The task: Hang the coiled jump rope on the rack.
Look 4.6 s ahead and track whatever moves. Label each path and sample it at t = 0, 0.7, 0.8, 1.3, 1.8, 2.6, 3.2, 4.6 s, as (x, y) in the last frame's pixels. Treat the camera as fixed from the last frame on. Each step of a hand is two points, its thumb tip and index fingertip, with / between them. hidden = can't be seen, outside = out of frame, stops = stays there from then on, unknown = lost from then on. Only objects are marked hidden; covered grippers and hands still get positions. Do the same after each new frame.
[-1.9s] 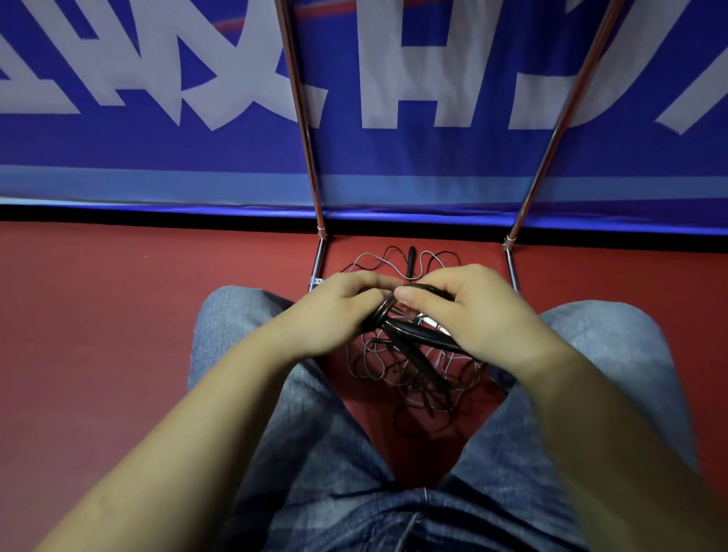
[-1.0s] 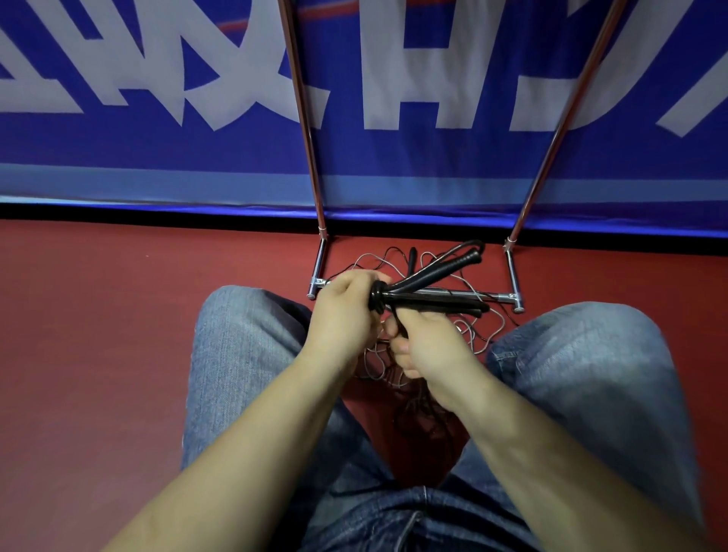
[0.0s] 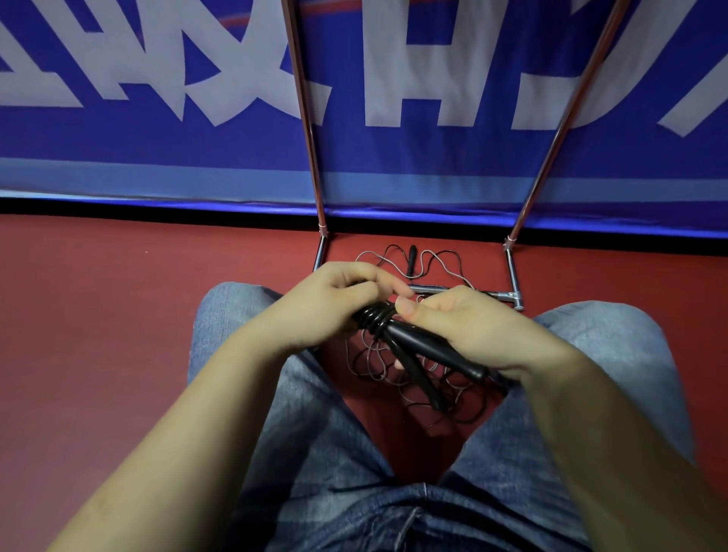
black jump rope: (392, 328) (389, 281) (385, 279) (386, 315) (400, 331) (410, 290) (409, 289) (360, 292)
left hand: (383, 286)/(409, 297) (354, 256)/(380, 258) (357, 249)/(378, 255) (373, 274)/(393, 278) (403, 285)/(432, 283) (384, 254)/(408, 252) (399, 261)/(410, 243) (362, 324)/(356, 320)
right hand: (392, 303)/(407, 352) (393, 301)/(376, 330) (387, 303)/(367, 330) (403, 290)/(401, 292) (416, 313)/(406, 360) (430, 268)/(403, 316) (421, 280)/(418, 314) (397, 316)/(391, 341)

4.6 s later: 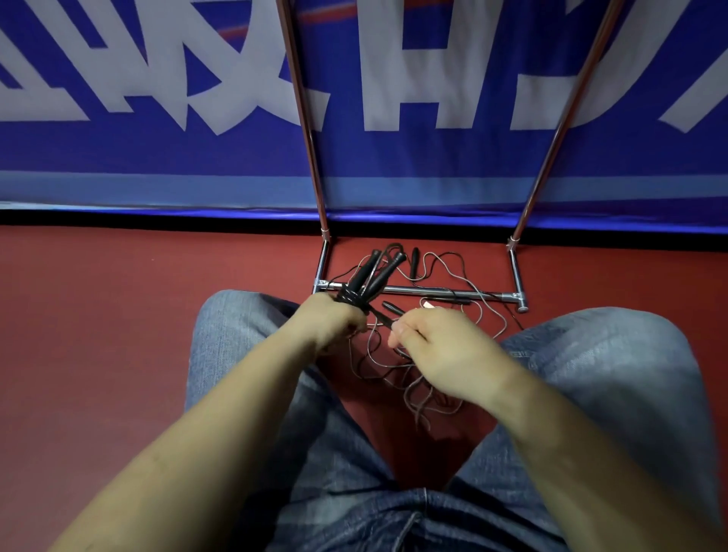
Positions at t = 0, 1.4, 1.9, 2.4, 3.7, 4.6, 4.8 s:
black jump rope: (357, 296) (390, 305) (390, 340) (410, 359) (394, 319) (362, 257) (351, 276)
left hand: (360, 328)/(354, 324) (385, 348)/(386, 344) (358, 374)/(360, 365) (383, 398)/(392, 379) (377, 358)/(379, 344) (381, 311)/(364, 298) (360, 320)/(350, 310)
right hand: (393, 319)/(388, 345) (409, 314)/(407, 352) (403, 324)/(415, 322) (424, 308)/(447, 345) (399, 280)/(411, 295) (412, 262)/(429, 303) (397, 313)/(432, 338)

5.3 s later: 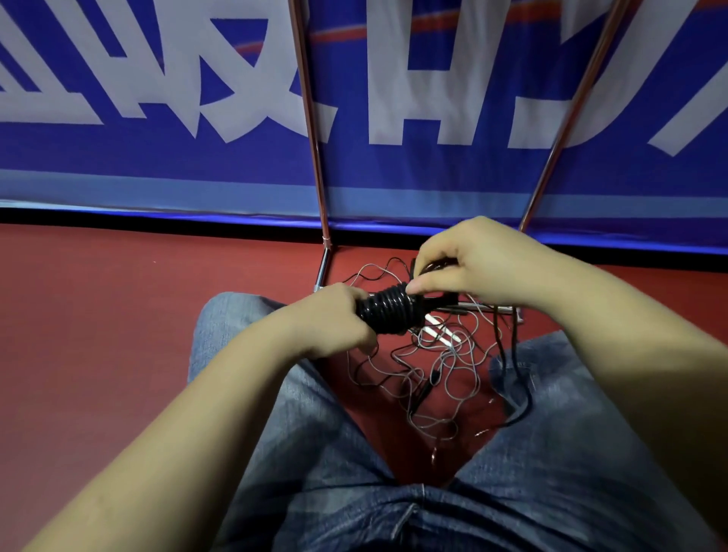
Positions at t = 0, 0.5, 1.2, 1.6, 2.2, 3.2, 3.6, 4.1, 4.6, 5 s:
black jump rope: (391, 310) (409, 317) (368, 274) (374, 301) (410, 321) (377, 317) (418, 351) (397, 287) (377, 287) (393, 318)
left hand: (371, 347)/(378, 332) (387, 366)/(388, 344) (374, 318)/(373, 311) (360, 344)/(362, 336) (373, 377)/(372, 359) (366, 357)/(360, 351) (392, 401)/(391, 382) (395, 340)/(392, 328) (378, 330)/(363, 324) (382, 363)/(372, 350)
right hand: (400, 285)/(413, 285) (423, 272)/(425, 293) (400, 296)/(396, 320) (408, 303)/(409, 306) (405, 270)/(413, 293) (381, 324)/(407, 329) (410, 306)/(424, 317) (421, 287)/(424, 298) (411, 314)/(443, 327) (402, 322)/(430, 312)

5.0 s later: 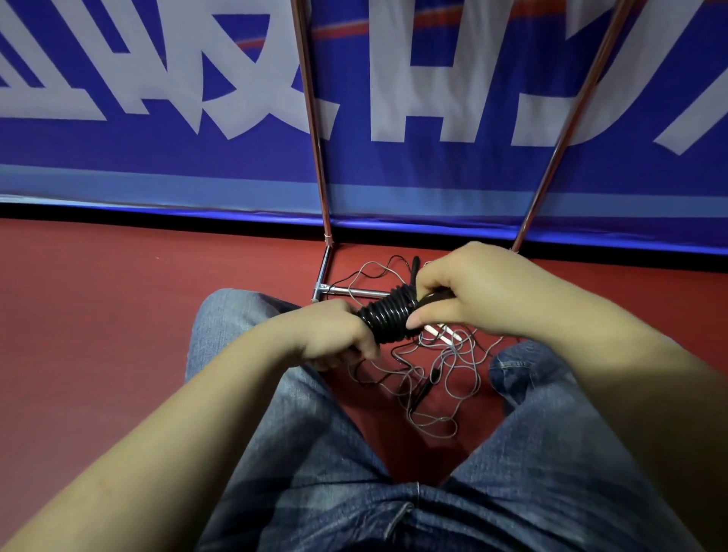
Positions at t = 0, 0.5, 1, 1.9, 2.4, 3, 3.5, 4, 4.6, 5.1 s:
black jump rope: (389, 315) (400, 338) (411, 339) (392, 322) (399, 317) (405, 312) (384, 329) (375, 333) (373, 329) (382, 334)
left hand: (378, 361)/(368, 348) (368, 389)/(380, 387) (448, 365)/(426, 350) (414, 272)/(443, 310) unknown
right hand: (398, 320)/(427, 309) (402, 311)/(424, 304) (384, 326)/(415, 321) (393, 277)/(390, 275) unknown

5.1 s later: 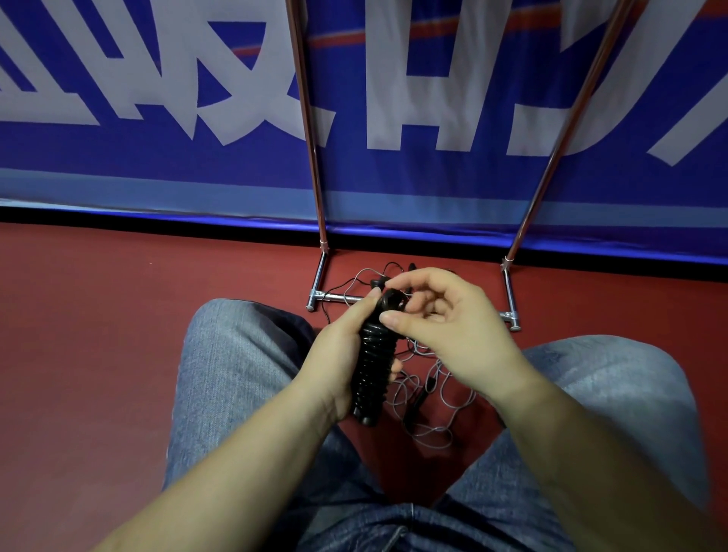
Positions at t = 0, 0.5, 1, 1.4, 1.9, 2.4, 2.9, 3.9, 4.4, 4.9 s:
black jump rope: (375, 353) (377, 349) (376, 345) (373, 345) (373, 342) (373, 321) (371, 333) (404, 308) (450, 199) outside
left hand: (387, 288)/(409, 311) (380, 281)/(408, 305) (386, 278)/(410, 303) (386, 284)/(408, 308) (388, 284)/(401, 313) (396, 296)/(403, 313) (399, 287)/(404, 302) (412, 298)/(430, 284) (464, 145)/(472, 115) outside
right hand: (377, 320)/(382, 287) (379, 308)/(393, 300) (382, 298)/(385, 284) (387, 293)/(387, 262) (397, 282)/(398, 271) (403, 298)/(415, 284) (381, 294)/(391, 283) (451, 248)/(436, 256) (469, 87)/(460, 108) outside

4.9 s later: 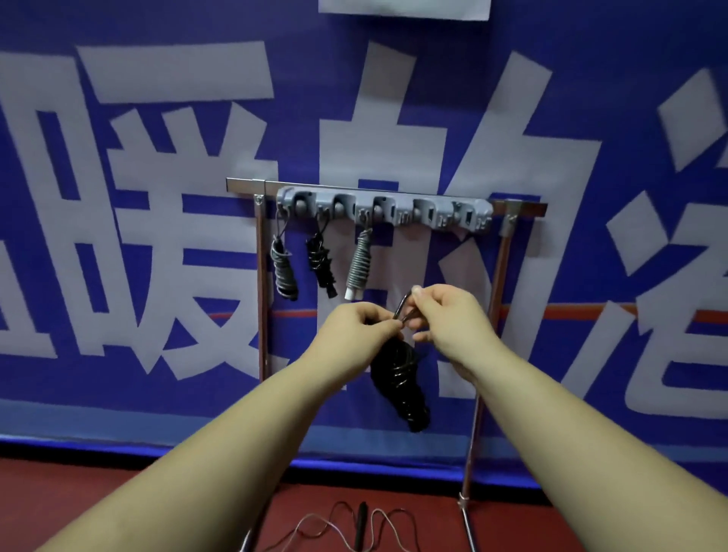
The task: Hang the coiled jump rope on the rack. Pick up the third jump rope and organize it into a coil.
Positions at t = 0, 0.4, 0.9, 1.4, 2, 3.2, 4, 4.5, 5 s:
black jump rope: (397, 376) (414, 283) (413, 255) (409, 265) (398, 257) hidden hidden hidden hidden
left hand: (401, 319)/(403, 328) (405, 244)/(410, 246) (405, 225)/(406, 227) (404, 234)/(406, 236) (395, 235)/(389, 225) (335, 534)/(339, 529) outside outside outside
right hand: (412, 286)/(403, 305) (406, 242)/(403, 244) (402, 219)/(399, 232) (404, 232)/(401, 245) (404, 241)/(401, 247) (363, 531)/(368, 520) outside outside outside

